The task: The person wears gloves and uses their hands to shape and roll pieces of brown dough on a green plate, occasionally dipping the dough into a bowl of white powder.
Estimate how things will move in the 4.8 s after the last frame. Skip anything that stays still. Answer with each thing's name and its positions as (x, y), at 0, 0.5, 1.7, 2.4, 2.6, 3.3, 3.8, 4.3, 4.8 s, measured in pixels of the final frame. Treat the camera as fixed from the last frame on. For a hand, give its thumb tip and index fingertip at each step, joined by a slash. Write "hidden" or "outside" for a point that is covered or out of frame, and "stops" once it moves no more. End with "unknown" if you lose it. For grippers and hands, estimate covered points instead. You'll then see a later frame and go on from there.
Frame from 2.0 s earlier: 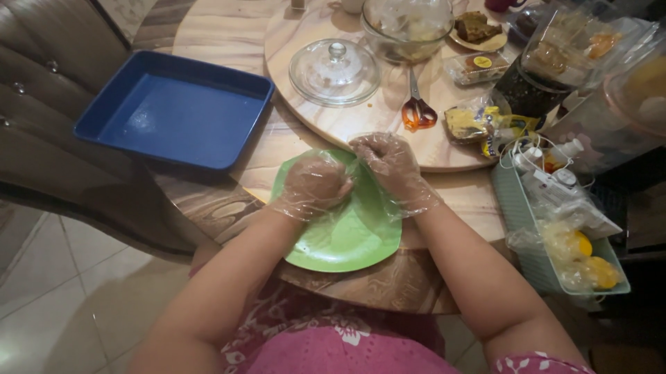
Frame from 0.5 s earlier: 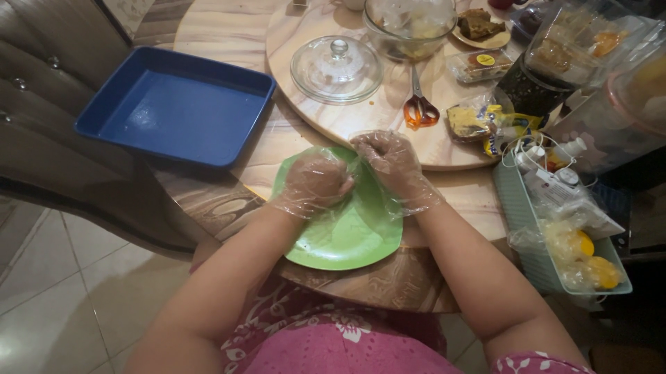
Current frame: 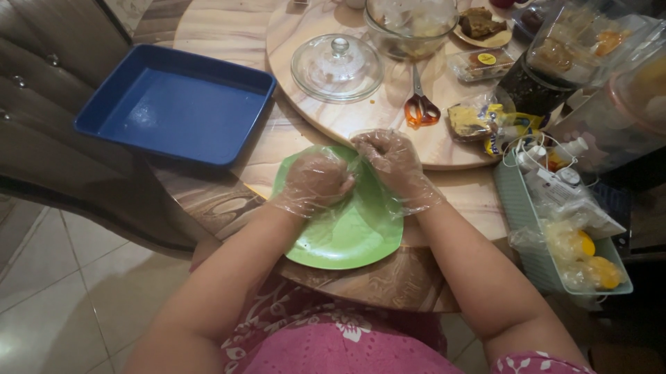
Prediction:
left hand: (355, 179)/(334, 182) (355, 179)/(334, 182) (353, 178)/(335, 181) (354, 179)/(337, 182) (354, 179)/(337, 179) (354, 179)/(335, 183) (354, 180)/(336, 183) (352, 174)/(339, 171) (331, 154)/(318, 167)
right hand: (354, 143)/(351, 139) (355, 143)/(351, 139) (356, 144)/(352, 140) (356, 144)/(352, 139) (352, 149)/(349, 145) (407, 119)/(452, 68) (368, 146)/(380, 100) (346, 170)/(336, 130) (333, 181)/(338, 168)

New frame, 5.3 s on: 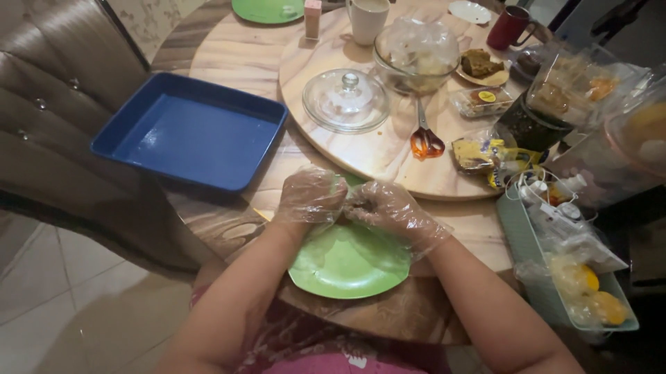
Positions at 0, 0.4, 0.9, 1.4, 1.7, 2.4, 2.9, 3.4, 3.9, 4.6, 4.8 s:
left hand: (344, 182)/(329, 194) (347, 178)/(329, 193) (345, 184)/(328, 199) (346, 184)/(331, 198) (346, 185)/(332, 198) (345, 185)/(335, 197) (342, 187)/(336, 199) (341, 191)/(337, 202) (335, 179)/(326, 190) (319, 162)/(312, 161) (318, 161)/(314, 164)
right hand: (348, 215)/(346, 203) (343, 218)/(347, 210) (347, 218)/(349, 214) (342, 216)/(351, 210) (347, 214)/(358, 211) (347, 217)/(356, 210) (343, 219)/(350, 211) (343, 219)/(349, 207) (343, 220)/(346, 205) (337, 212)/(351, 204) (342, 212)/(353, 203)

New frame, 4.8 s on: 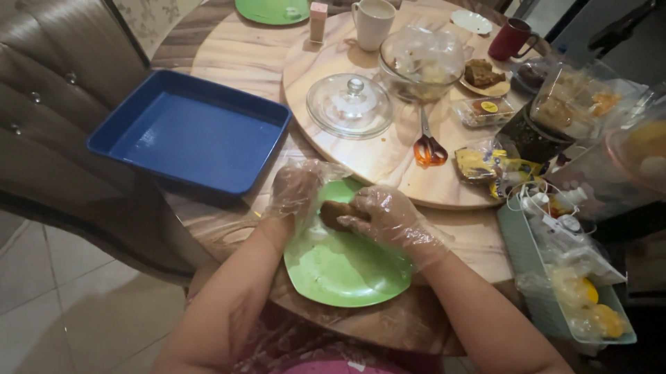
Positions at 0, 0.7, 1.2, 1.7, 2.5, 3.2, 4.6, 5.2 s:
left hand: (319, 165)/(314, 168) (313, 148)/(314, 161) (304, 142)/(307, 156) (306, 151)/(307, 168) (306, 147)/(305, 166) (307, 146)/(306, 167) stops
right hand: (345, 219)/(355, 210) (347, 215)/(353, 209) (347, 220)/(358, 214) (349, 219)/(361, 215) (350, 218)/(360, 213) (352, 220)/(358, 213) (352, 216)/(362, 214) (355, 218)/(371, 218)

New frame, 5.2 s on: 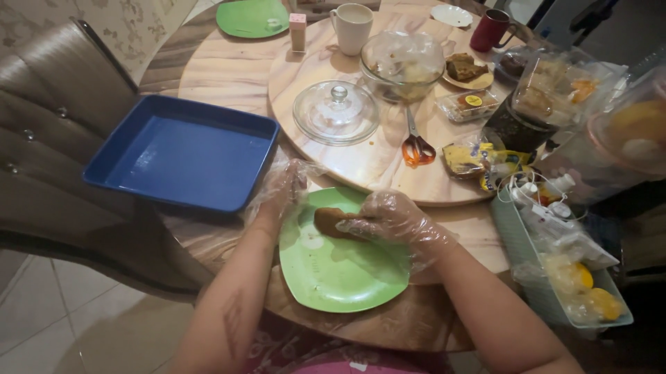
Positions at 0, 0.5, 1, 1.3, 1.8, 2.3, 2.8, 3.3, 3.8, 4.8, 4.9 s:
right hand: (346, 226)/(362, 224) (348, 225)/(371, 224) (354, 229)/(378, 225) (354, 230)/(375, 224) (370, 237)/(384, 230) (372, 245)/(376, 225) (371, 251)/(379, 225) (368, 246)/(369, 226) (363, 209)/(360, 201) (341, 223)/(357, 210) (349, 226)/(355, 215)

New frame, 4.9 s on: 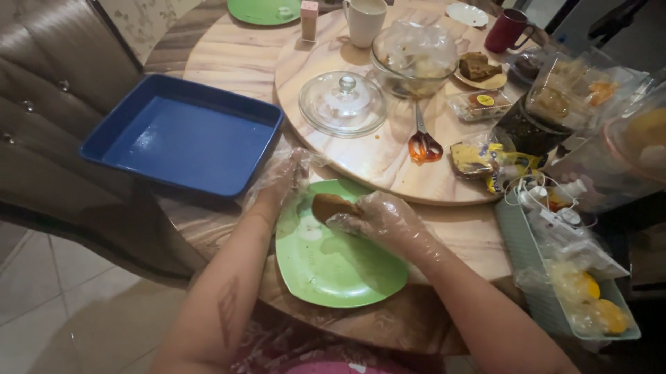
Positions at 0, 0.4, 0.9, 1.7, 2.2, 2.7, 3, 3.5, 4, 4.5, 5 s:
piece of brown dough: (333, 210) (334, 215) (333, 216) (336, 213) (335, 214) (363, 204) (337, 237) (334, 213) (343, 224) (348, 216) hidden
right hand: (347, 222)/(354, 210) (346, 219)/(358, 215) (347, 220)/(356, 215) (345, 227)/(368, 219) (338, 233)/(354, 214) (357, 219)/(370, 205) (342, 246)/(348, 237) (323, 227)/(331, 207) (338, 242)/(337, 209) (342, 226)/(342, 214) (325, 218)/(351, 223)

